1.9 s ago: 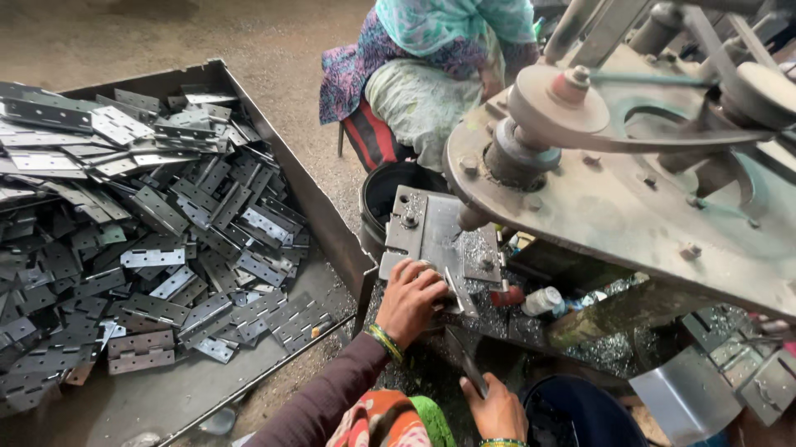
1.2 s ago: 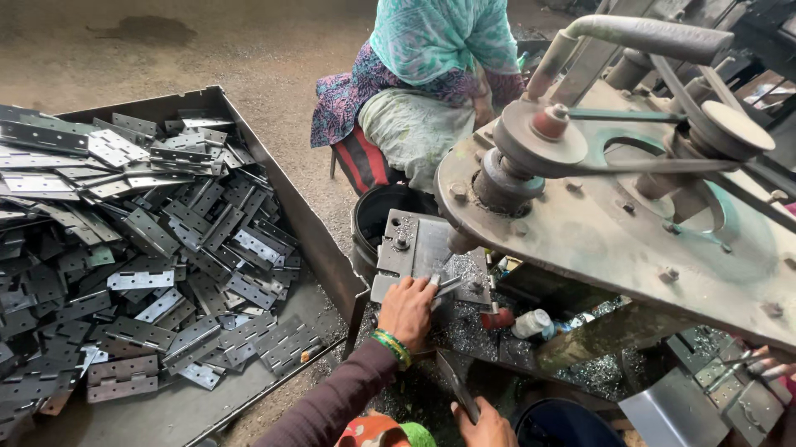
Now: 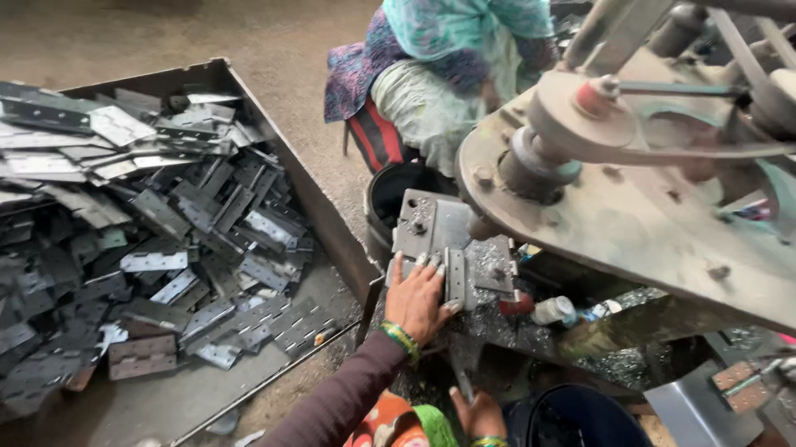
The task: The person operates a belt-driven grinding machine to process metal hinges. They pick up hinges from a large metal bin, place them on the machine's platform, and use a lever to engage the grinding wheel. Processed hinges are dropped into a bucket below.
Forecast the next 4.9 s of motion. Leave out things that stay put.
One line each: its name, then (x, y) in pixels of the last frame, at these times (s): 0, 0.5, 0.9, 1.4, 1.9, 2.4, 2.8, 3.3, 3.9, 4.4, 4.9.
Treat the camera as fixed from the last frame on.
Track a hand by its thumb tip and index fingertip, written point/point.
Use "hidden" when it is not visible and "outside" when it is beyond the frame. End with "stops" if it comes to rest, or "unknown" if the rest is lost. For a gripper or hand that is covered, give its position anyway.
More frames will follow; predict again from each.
metal lever handle: (460, 375) (460, 377) (468, 371) (472, 369) (472, 371) (465, 378) (466, 380) (477, 371) (462, 383) (487, 375) (486, 364)
steel hinge: (446, 277) (445, 266) (447, 256) (447, 246) (449, 242) (448, 240) (450, 235) (450, 231) (452, 228) (444, 282) hidden
left hand: (453, 306)/(440, 269) (449, 295)/(441, 256) (451, 283)/(442, 252) (439, 269)/(443, 248) (439, 269)/(437, 258) (439, 262)/(440, 255) (438, 260)/(440, 257) (440, 258)/(442, 258) (439, 278)/(442, 267) (458, 307)/(453, 278) (319, 312)/(306, 294)
right hand: (449, 384)/(464, 396) (451, 382)/(466, 393) (464, 390)/(483, 406) (468, 388)/(484, 401) (468, 388)/(483, 399) (457, 385)/(476, 400) (462, 391)/(478, 411) (472, 382)/(491, 396) (457, 392)/(471, 406) (477, 379)/(491, 387) (479, 374)/(492, 379)

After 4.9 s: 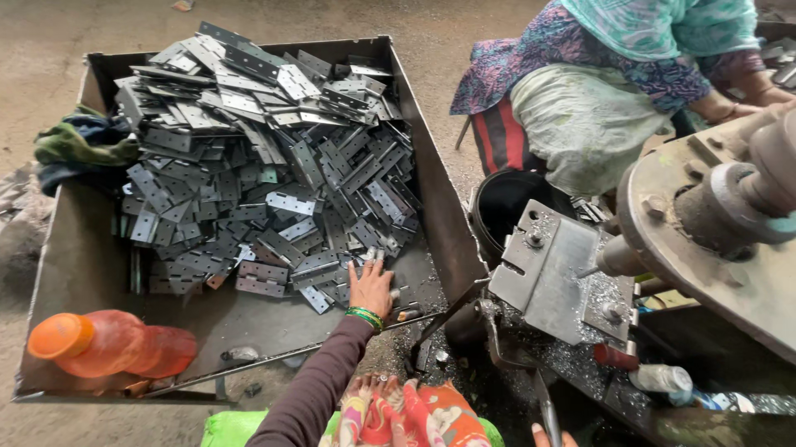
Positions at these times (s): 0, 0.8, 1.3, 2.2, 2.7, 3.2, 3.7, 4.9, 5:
metal lever handle: (546, 405) (527, 404) (526, 405) (534, 405) (514, 417) (520, 409) stops
steel hinge: (377, 286) (559, 308) (548, 333) (550, 304) (554, 293) (560, 279) (561, 279) (567, 258) (568, 260)
left hand: (396, 291)/(389, 271) (518, 310)/(540, 305) (498, 350)/(536, 296) (527, 331)/(519, 295) (524, 321)/(529, 292) (527, 305)/(532, 288) (527, 308)/(539, 283) (531, 280)/(536, 277) (534, 282)/(538, 277)
right hand: (536, 412)/(548, 423) (520, 422)/(533, 434) (517, 424)/(530, 433) (522, 423)/(540, 433) (503, 425)/(509, 441) (511, 421)/outside (510, 420)/(520, 441) (515, 424)/outside (509, 423)/outside

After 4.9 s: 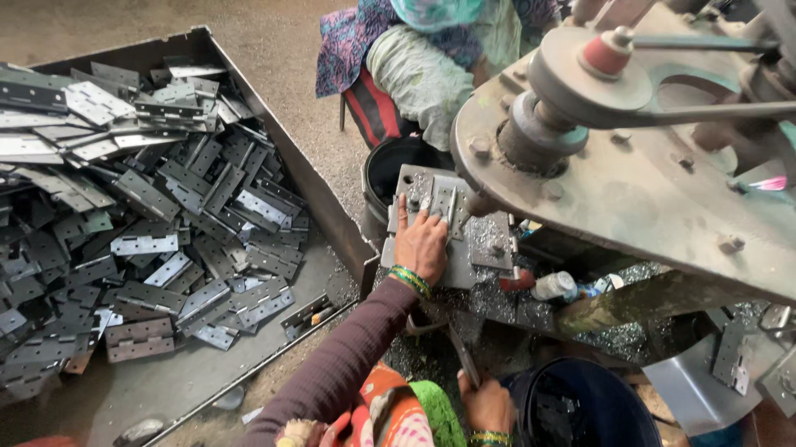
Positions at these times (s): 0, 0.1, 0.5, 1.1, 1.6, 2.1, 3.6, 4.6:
steel hinge: (449, 210) (450, 211) (449, 203) (447, 204) (450, 205) (468, 278) (450, 269) (446, 245)
left hand: (436, 237)/(439, 233) (438, 238)/(441, 232) (439, 226)/(441, 229) (437, 235)/(438, 221) (439, 226)/(446, 202) (441, 280)/(458, 273) (457, 298)/(431, 261) (447, 270)/(438, 239)

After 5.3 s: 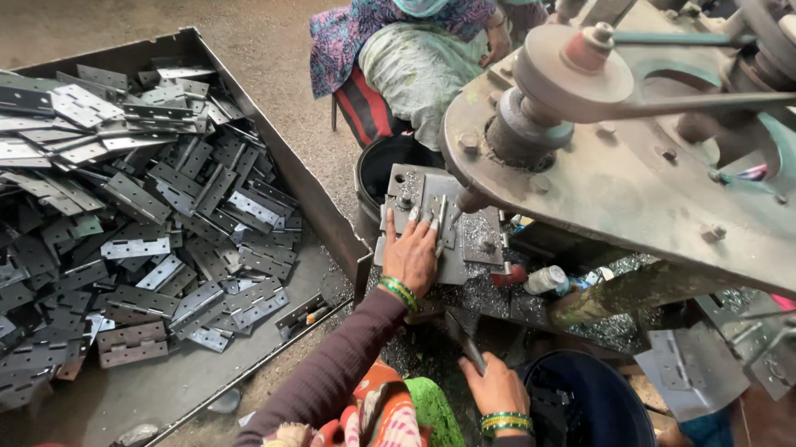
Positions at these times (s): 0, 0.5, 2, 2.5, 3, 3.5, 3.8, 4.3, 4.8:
steel hinge: (301, 315) (301, 315) (301, 315) (307, 280) (440, 258) (439, 242) (441, 242) (441, 226) (442, 220)
left hand: (430, 249)/(430, 226) (429, 239)/(431, 229) (309, 314)/(292, 289) (308, 291)/(310, 264) (454, 289)/(445, 254) (445, 260)/(429, 236) (434, 270)/(430, 244) (433, 258)/(434, 237) (428, 248)/(431, 230)
right hand: (464, 363)/(479, 376) (457, 366)/(471, 379) (469, 350)/(479, 357) (469, 362)/(480, 371) (461, 365)/(476, 374) (459, 365)/(472, 373) (460, 366)/(475, 377) (454, 366)/(471, 384) (457, 364)/(474, 385)

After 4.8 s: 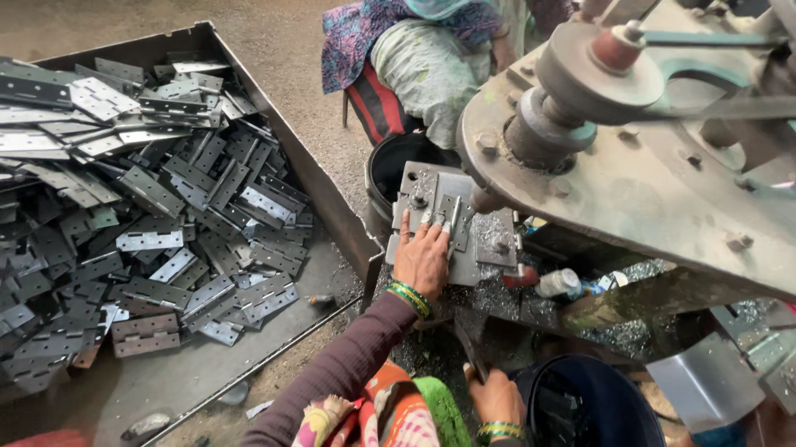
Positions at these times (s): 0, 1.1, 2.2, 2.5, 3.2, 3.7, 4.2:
steel hinge: (453, 220) (453, 203) (467, 245) (461, 259) (449, 241) (447, 240) (449, 227)
left hand: (438, 247)/(441, 230) (444, 227)/(444, 219) (461, 263)/(452, 246) (471, 289)/(466, 262) (452, 271)/(442, 240) (437, 267)/(440, 235) (448, 253)/(445, 228)
right hand: (464, 365)/(481, 387) (465, 367)/(474, 381) (471, 359)/(487, 376) (470, 357)/(488, 364) (460, 361)/(477, 378) (455, 360)/(467, 381) (462, 362)/(480, 381)

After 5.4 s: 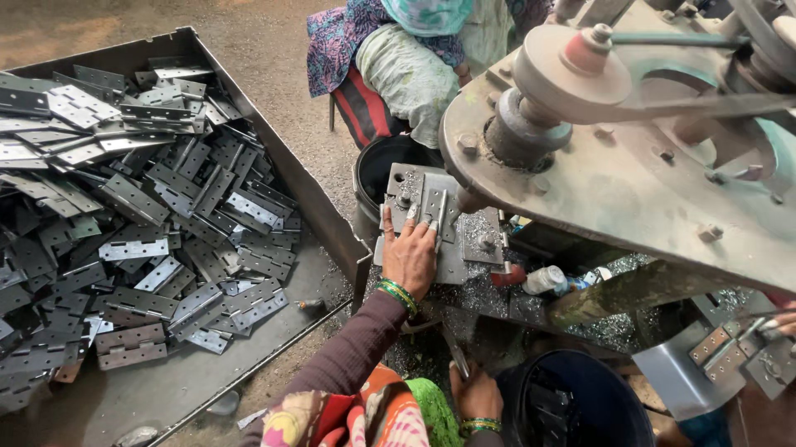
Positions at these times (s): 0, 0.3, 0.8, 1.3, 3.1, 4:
steel hinge: (256, 305) (256, 305) (256, 305) (256, 305) (268, 297) (427, 257)
left hand: (428, 244)/(428, 231) (426, 233)/(430, 232) (427, 235)/(433, 235) (430, 229)/(435, 224) (278, 302)/(256, 279) (442, 287)/(441, 255)

